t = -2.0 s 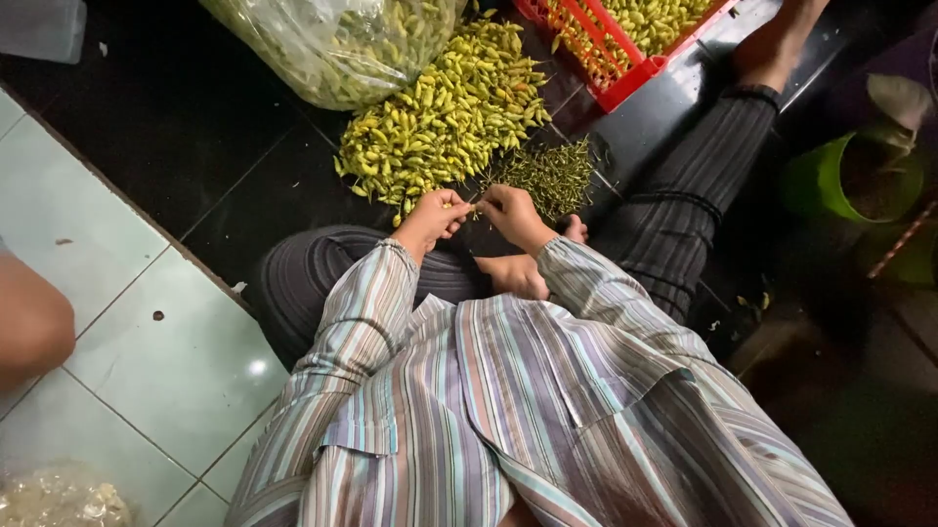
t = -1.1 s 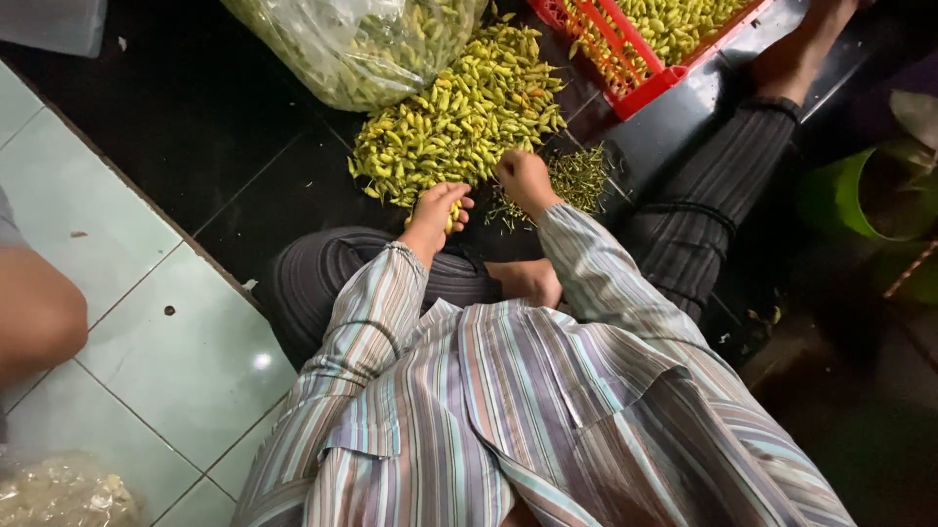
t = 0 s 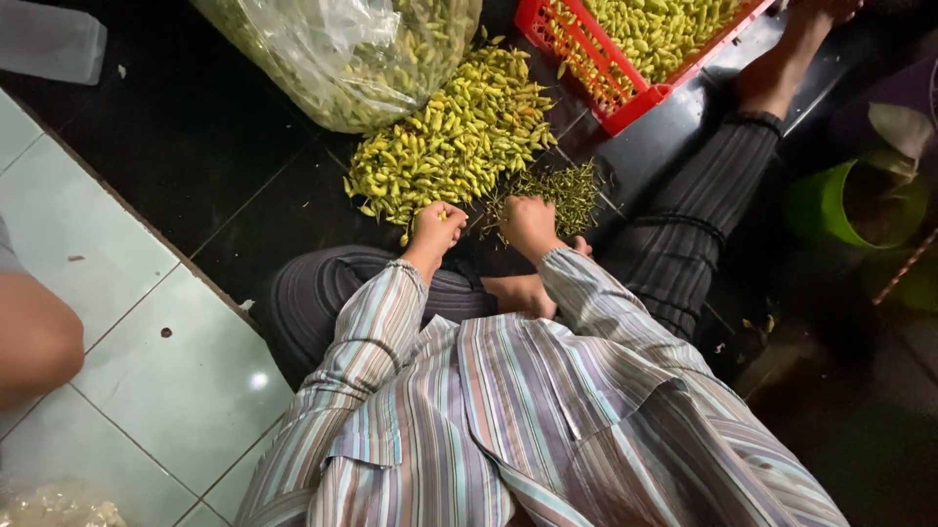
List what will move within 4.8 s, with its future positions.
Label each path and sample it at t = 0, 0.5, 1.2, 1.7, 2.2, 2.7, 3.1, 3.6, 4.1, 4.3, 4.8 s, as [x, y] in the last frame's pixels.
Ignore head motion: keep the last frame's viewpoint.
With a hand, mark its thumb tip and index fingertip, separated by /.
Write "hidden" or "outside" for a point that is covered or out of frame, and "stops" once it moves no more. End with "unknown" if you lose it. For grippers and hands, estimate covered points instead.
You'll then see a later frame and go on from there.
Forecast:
pile of green chili stems: [558, 196] [558, 196] [558, 196] [558, 196] [558, 196] [558, 196] [554, 177] [573, 174] [579, 172] [575, 176] [592, 171]
handful of yellow-green chilies: [446, 218] [455, 223] [455, 224] [455, 219] [414, 201] [311, 146] [305, 122] [306, 121] [311, 120] stops
left hand: [463, 216]/[464, 215] [460, 202]/[461, 202] [459, 199]/[458, 208] [474, 208]/[471, 210] [423, 186]/[424, 191] [306, 143]/[313, 146] [291, 118]/[301, 125] [295, 116]/[305, 125] [301, 116]/[309, 124] stops
right hand: [502, 222]/[513, 218] [469, 150]/[476, 146] [475, 180]/[474, 180] [484, 208]/[487, 219] [510, 179]/[524, 182] [525, 28]/[531, 20] [470, 231]/[472, 199] [512, 194]/[517, 184] [505, 198]/[508, 190] [476, 213]/[479, 203] [530, 169]/[533, 157]

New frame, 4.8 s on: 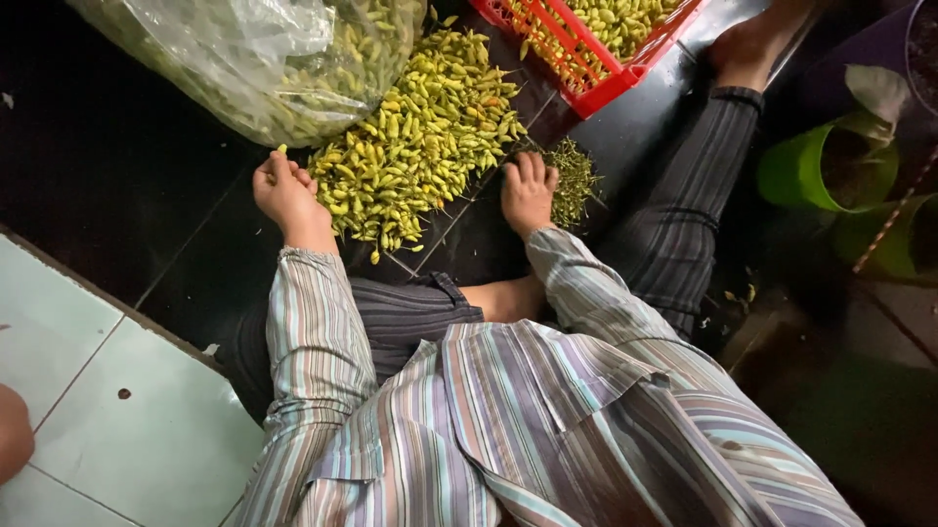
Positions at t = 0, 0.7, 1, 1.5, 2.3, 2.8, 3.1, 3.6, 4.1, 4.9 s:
pile of yellow-green chilies: [415, 141] [415, 141] [415, 141] [415, 141] [415, 141] [382, 182] [392, 164] [394, 156] [422, 177] [422, 177]
pile of green chili stems: [566, 179] [591, 171] [595, 172] [572, 169] stops
handful of yellow-green chilies: [281, 154] [287, 152] [290, 152] [291, 149] [266, 197] [271, 199] [312, 164] [292, 144] [413, 201] [556, 124]
left hand: [271, 151]/[280, 158] [277, 150]/[286, 157] [280, 149]/[288, 158] [280, 146]/[287, 154] [254, 194]/[262, 199] [273, 189]/[273, 190] [317, 162]/[313, 163] [284, 142]/[285, 144] [386, 179]/[411, 178] [414, 218]/[412, 162]
right hand: [504, 179]/[505, 166] [526, 167]/[530, 153] [531, 160]/[535, 122] [502, 207]/[511, 168] [477, 108]/[484, 102] [423, 57]/[427, 51] [420, 82]/[417, 76] [470, 96]/[470, 74] [439, 167]/[410, 179] [585, 97]/[562, 91]

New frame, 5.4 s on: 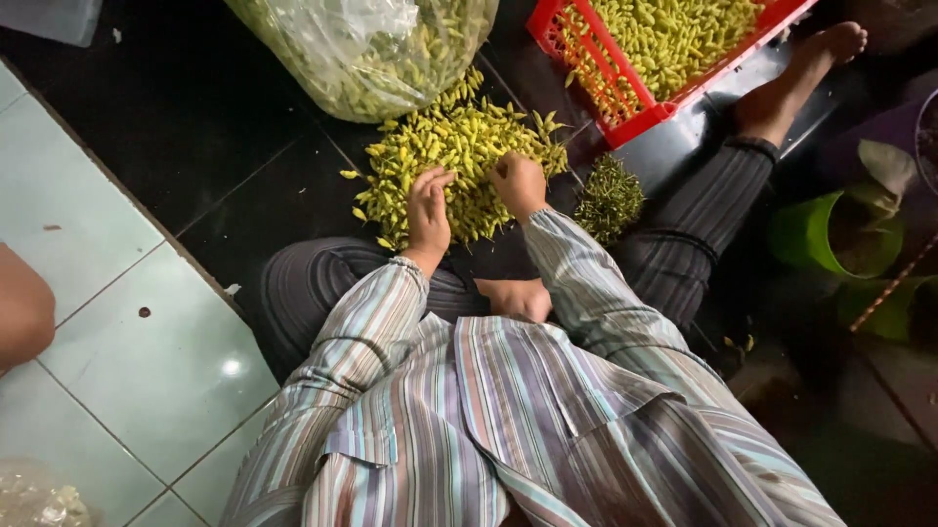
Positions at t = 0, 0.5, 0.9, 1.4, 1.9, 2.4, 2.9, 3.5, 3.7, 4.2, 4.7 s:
left hand: [437, 182]/[455, 173] [479, 209]/[477, 221] [482, 226]/[479, 229] [484, 220]/[484, 224] [482, 219]/[482, 225] [465, 211]/[462, 212] [472, 207]/[475, 206] [487, 222]/[481, 222] [489, 229]/[483, 228] [466, 206]/[469, 212] [476, 207]/[475, 210]
right hand: [492, 171]/[501, 172] [478, 208]/[474, 210] [482, 222]/[483, 224] [485, 217]/[491, 218] [535, 189]/[537, 194] [510, 178]/[512, 172] [519, 151]/[521, 165] [488, 208]/[495, 216] [494, 213]/[501, 218] [507, 180]/[511, 176] [511, 175]/[514, 182]

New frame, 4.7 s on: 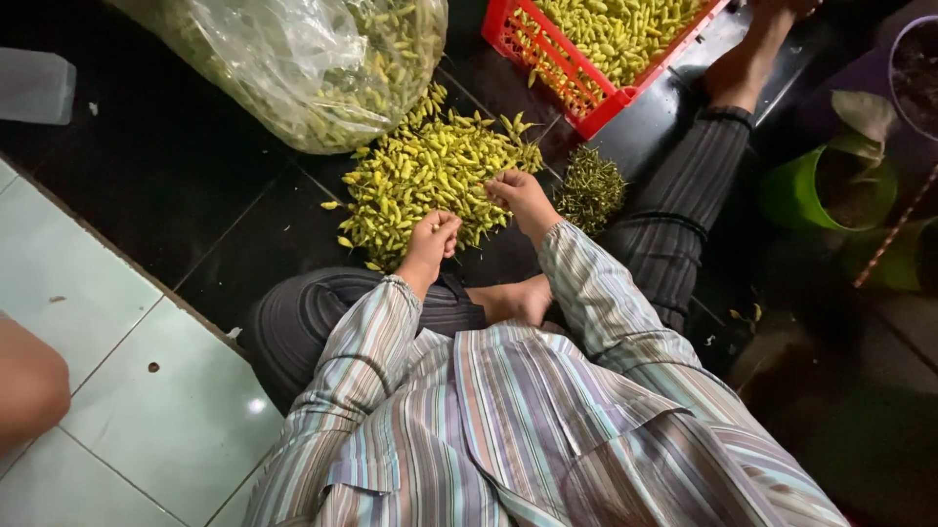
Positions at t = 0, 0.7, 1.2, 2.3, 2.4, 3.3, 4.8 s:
right hand: [487, 183]/[491, 190] [460, 206]/[462, 211] [465, 211]/[466, 213] [467, 212]/[472, 216] [465, 213]/[471, 216] [464, 213]/[467, 214] [468, 194]/[474, 197]

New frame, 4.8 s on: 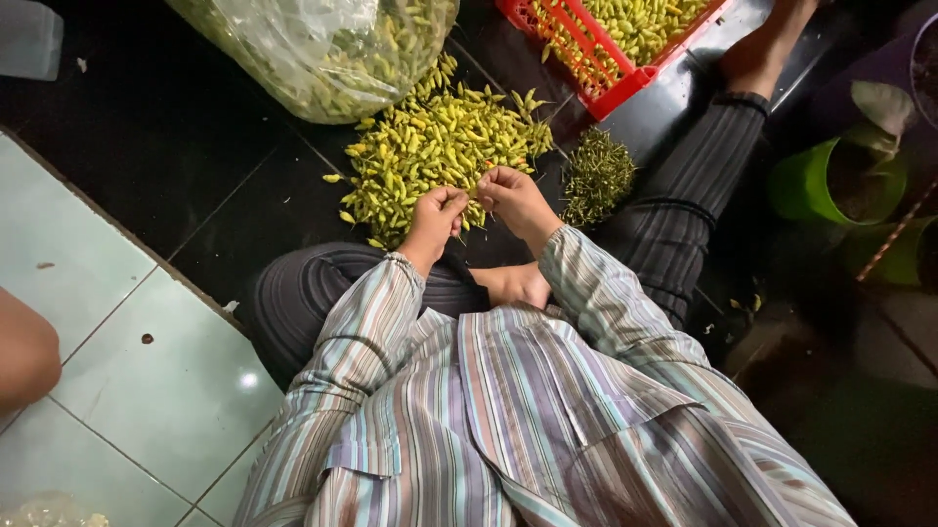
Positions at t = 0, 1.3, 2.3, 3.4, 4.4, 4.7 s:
handful of yellow-green chilies: [456, 206] [457, 208] [457, 209] [440, 202] [438, 213] [445, 216]
left hand: [465, 194]/[466, 198] [466, 194]/[463, 212] [467, 193]/[471, 196] [441, 178]/[440, 194] [435, 189]/[435, 194] [447, 192]/[445, 196]
right hand: [475, 181]/[481, 184] [472, 189]/[475, 191] [515, 164]/[516, 168] [453, 193]/[462, 186] [503, 181]/[510, 185] [508, 187]/[512, 184]

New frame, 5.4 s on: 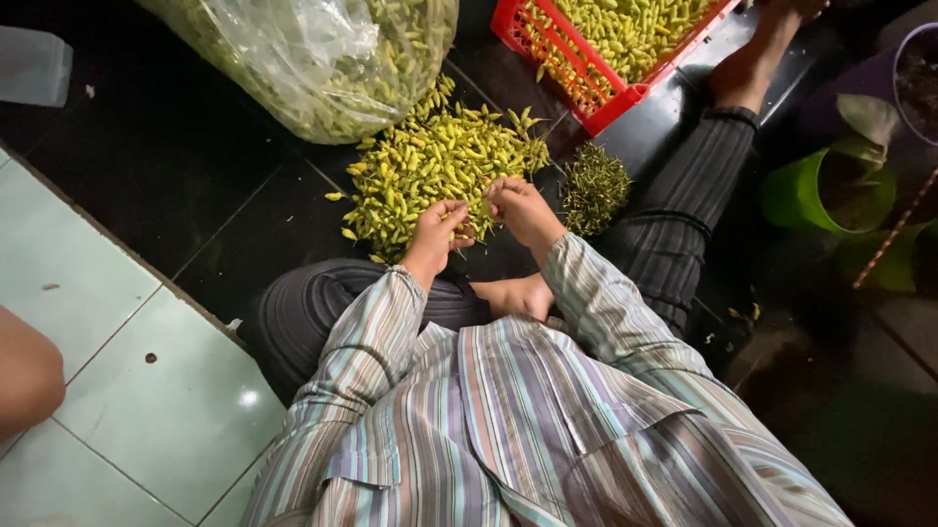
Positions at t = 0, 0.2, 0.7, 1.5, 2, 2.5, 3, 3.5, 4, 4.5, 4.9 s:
handful of yellow-green chilies: [457, 224] [457, 224] [450, 222] [445, 218] [439, 219] [447, 222] [461, 235] [467, 240] [440, 214] [440, 215] [444, 222]
left hand: [464, 207]/[464, 205] [464, 206]/[463, 211] [452, 201]/[453, 206] [449, 195]/[450, 204] [428, 194]/[430, 201] [438, 203]/[444, 206] [474, 212]/[471, 214] [480, 217]/[474, 222] [442, 188]/[446, 195] [431, 184]/[449, 194] [444, 196]/[450, 199]
right hand: [491, 198]/[494, 194] [483, 201]/[484, 200] [457, 202]/[459, 200] [461, 186]/[464, 198] [451, 205]/[449, 196] [478, 191]/[485, 193] [474, 202]/[482, 207] [486, 202]/[493, 214] [518, 175]/[518, 168] [489, 170]/[490, 167] [485, 183]/[490, 176]

